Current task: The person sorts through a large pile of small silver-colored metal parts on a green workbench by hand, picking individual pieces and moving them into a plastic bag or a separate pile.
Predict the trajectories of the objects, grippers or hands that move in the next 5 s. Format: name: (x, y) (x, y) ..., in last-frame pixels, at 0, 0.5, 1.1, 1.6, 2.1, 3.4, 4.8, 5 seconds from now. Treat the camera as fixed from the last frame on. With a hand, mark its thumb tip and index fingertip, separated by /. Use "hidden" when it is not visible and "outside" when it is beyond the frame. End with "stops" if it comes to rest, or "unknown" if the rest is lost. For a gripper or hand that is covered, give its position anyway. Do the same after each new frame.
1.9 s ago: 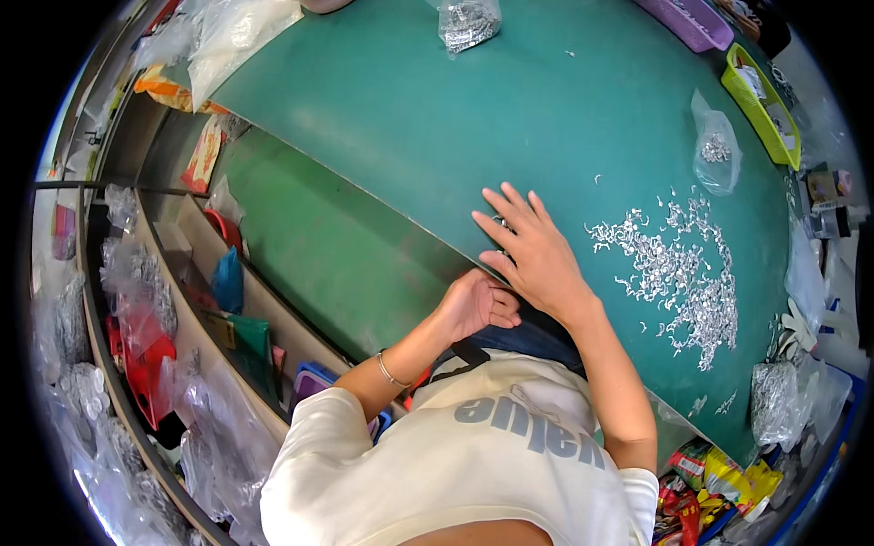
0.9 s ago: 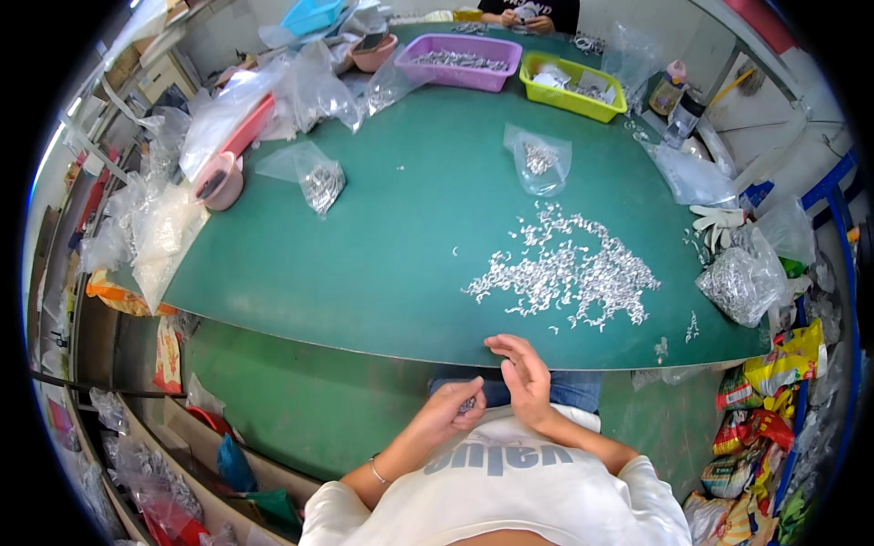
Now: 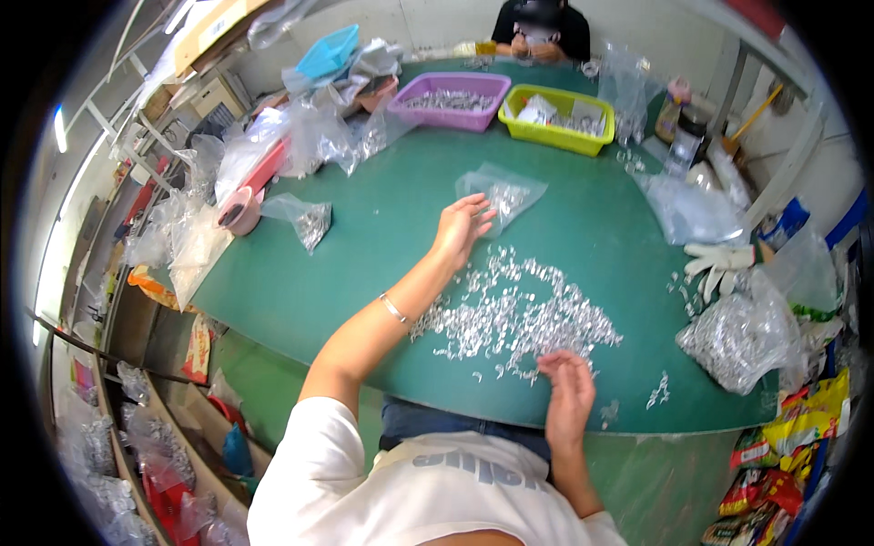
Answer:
left hand: (476, 204)/(482, 192) (483, 345)/(505, 317) (436, 338)/(449, 309) (445, 363)/(467, 347) (503, 394)/(531, 370) (483, 408)/(504, 390) (484, 392)/(500, 374) (501, 395)/(520, 375)

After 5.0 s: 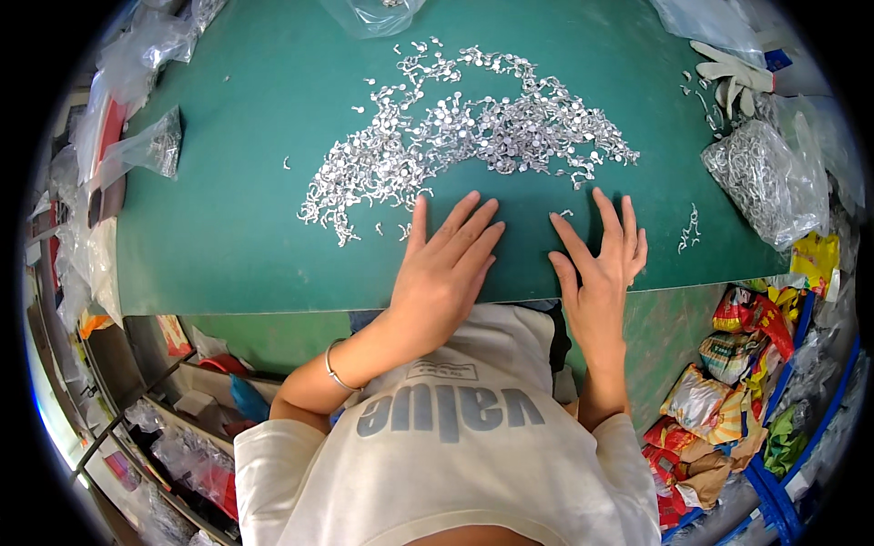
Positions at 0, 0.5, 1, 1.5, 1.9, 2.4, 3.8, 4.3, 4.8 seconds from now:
left hand: (478, 259)/(499, 226) (501, 236)/(525, 191) (490, 194)/(506, 150) (503, 237)/(536, 203) (442, 247)/(462, 215) (329, 255)/(338, 233) (327, 283)/(329, 265) (330, 274)/(332, 257) (329, 253)/(338, 232)
right hand: (553, 253)/(553, 223) (629, 225)/(656, 194) (559, 259)/(560, 209) (584, 165)/(587, 142) (582, 167)/(592, 151) (605, 162)/(615, 153) unknown

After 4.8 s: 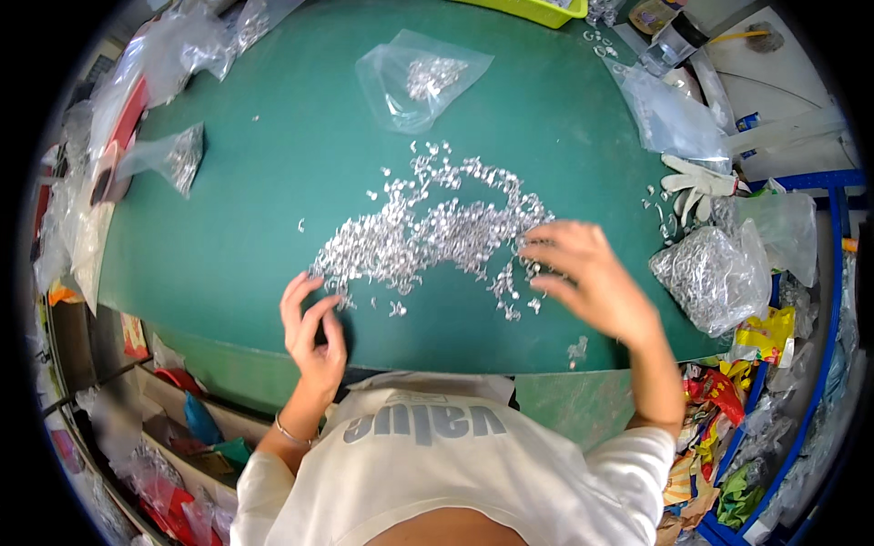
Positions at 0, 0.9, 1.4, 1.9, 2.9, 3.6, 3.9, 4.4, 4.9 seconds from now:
left hand: (323, 312)/(335, 297) (444, 315)/(469, 285) (454, 351)/(480, 327) (458, 342)/(482, 319) (434, 351)/(453, 326) (424, 355)/(441, 338) (435, 362)/(452, 347) (438, 353)/(448, 327) (445, 352)/(457, 330)
right hand: (538, 286)/(528, 255) (495, 329)/(496, 303) (524, 312)/(527, 287) (504, 309)/(511, 280) (480, 349)/(490, 310) (466, 367)/(463, 332) (483, 341)/(483, 306) (514, 345)/(512, 324) (475, 358)/(474, 324)

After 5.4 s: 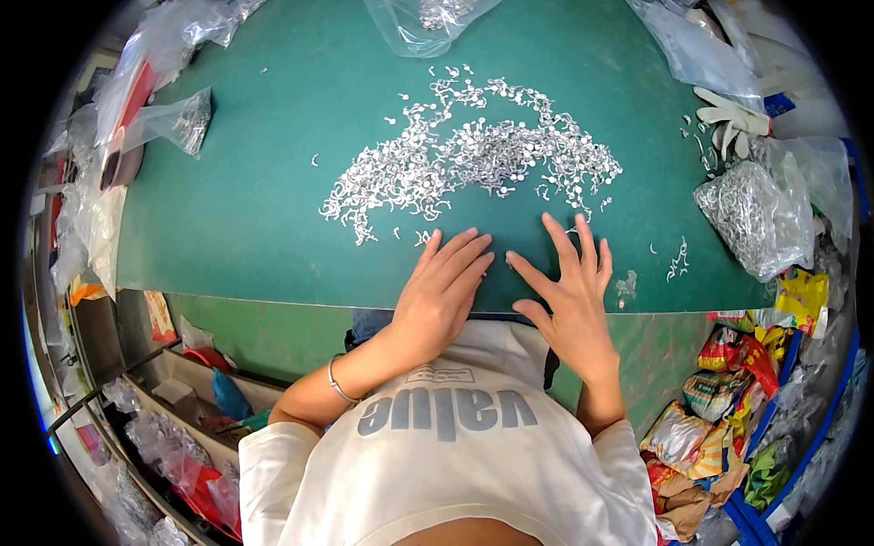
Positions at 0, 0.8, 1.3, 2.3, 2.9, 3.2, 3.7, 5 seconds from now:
small batch of round-headed silver parts: hidden (485, 262) (481, 261) (472, 259) (460, 256) hidden hidden (290, 239)
left hand: (473, 287)/(489, 258) (477, 287)/(488, 268) (485, 292)/(503, 272) (455, 342)/(470, 328) (458, 308)/(476, 299) (449, 311)/(464, 292) (398, 280)/(420, 263) (282, 300)/(268, 290)
right hand: (520, 298)/(518, 253) (583, 269)/(587, 239) (537, 304)/(534, 262) (489, 316)/(501, 244) (458, 299)/(470, 230) (424, 325)/(430, 253) (323, 299)/(304, 228) (523, 311)/(526, 322)

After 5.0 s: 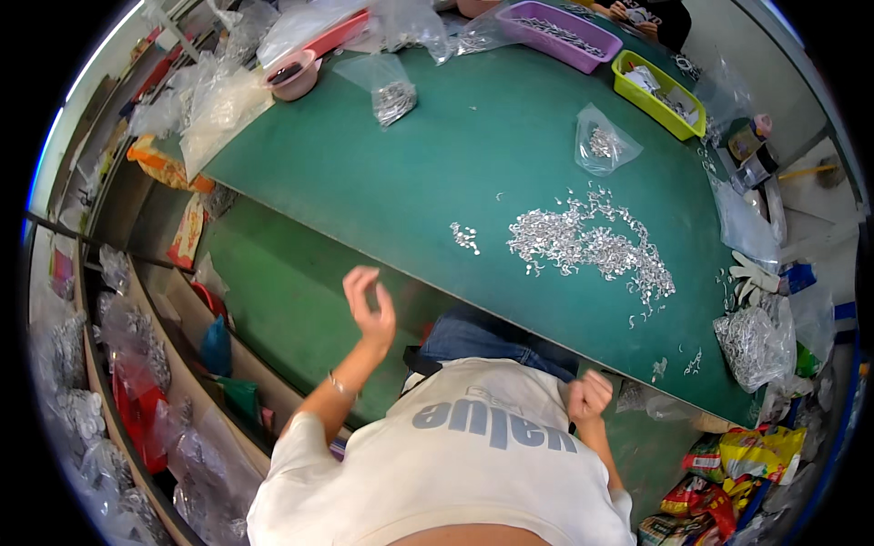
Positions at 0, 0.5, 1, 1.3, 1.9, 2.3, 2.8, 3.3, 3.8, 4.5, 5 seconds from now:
small batch of round-headed silver parts: (464, 238) (464, 238) (464, 238) (464, 238) (459, 235) (464, 240) (472, 244) (455, 241) (442, 238) stops
left hand: (386, 284)/(383, 268) (391, 400)/(389, 403) (402, 372)/(405, 376) (395, 329)/(399, 334) (442, 232)/(450, 217) (444, 224)/(443, 220) (471, 263)/(476, 247) (470, 264)/(472, 248) (446, 265)/(438, 235) (462, 278)/(467, 261) (523, 294)/(531, 267)
right hand: (578, 375)/(575, 386) (552, 436)/(542, 440) (551, 401)/(538, 405) (564, 352)/(558, 357) (574, 351)/(565, 325) (543, 304)/(546, 283) (520, 300)/(514, 271) (490, 239)/(480, 213) (483, 294)/(478, 247) (546, 296)/(537, 260) (571, 292)/(565, 268)

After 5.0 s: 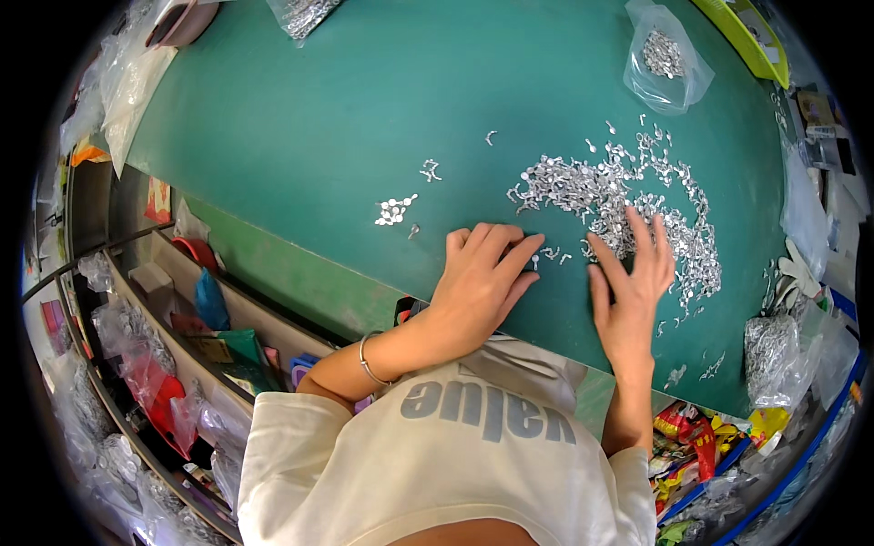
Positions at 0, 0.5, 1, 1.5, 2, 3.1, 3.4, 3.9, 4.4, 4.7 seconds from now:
large pile of small silver metal parts: (628, 212) (630, 214) (640, 214) (645, 221) (649, 224) (645, 219) stops
left hand: (526, 277)/(540, 246) (455, 235)/(467, 213) (534, 236)/(570, 188) (514, 277)/(539, 260) (504, 270)/(527, 238) (492, 272)/(540, 232) (489, 277)/(536, 234) (503, 276)/(555, 237) (520, 268)/(578, 239) (516, 262)/(561, 233)
right hand: (593, 272)/(590, 240) (616, 274)/(629, 243) (617, 279)/(634, 240) (599, 280)/(611, 240) (580, 300)/(582, 268) (605, 292)/(616, 263) (603, 277)/(611, 248) (603, 283)/(612, 253) (593, 272)/(601, 239) (594, 296)/(607, 263)

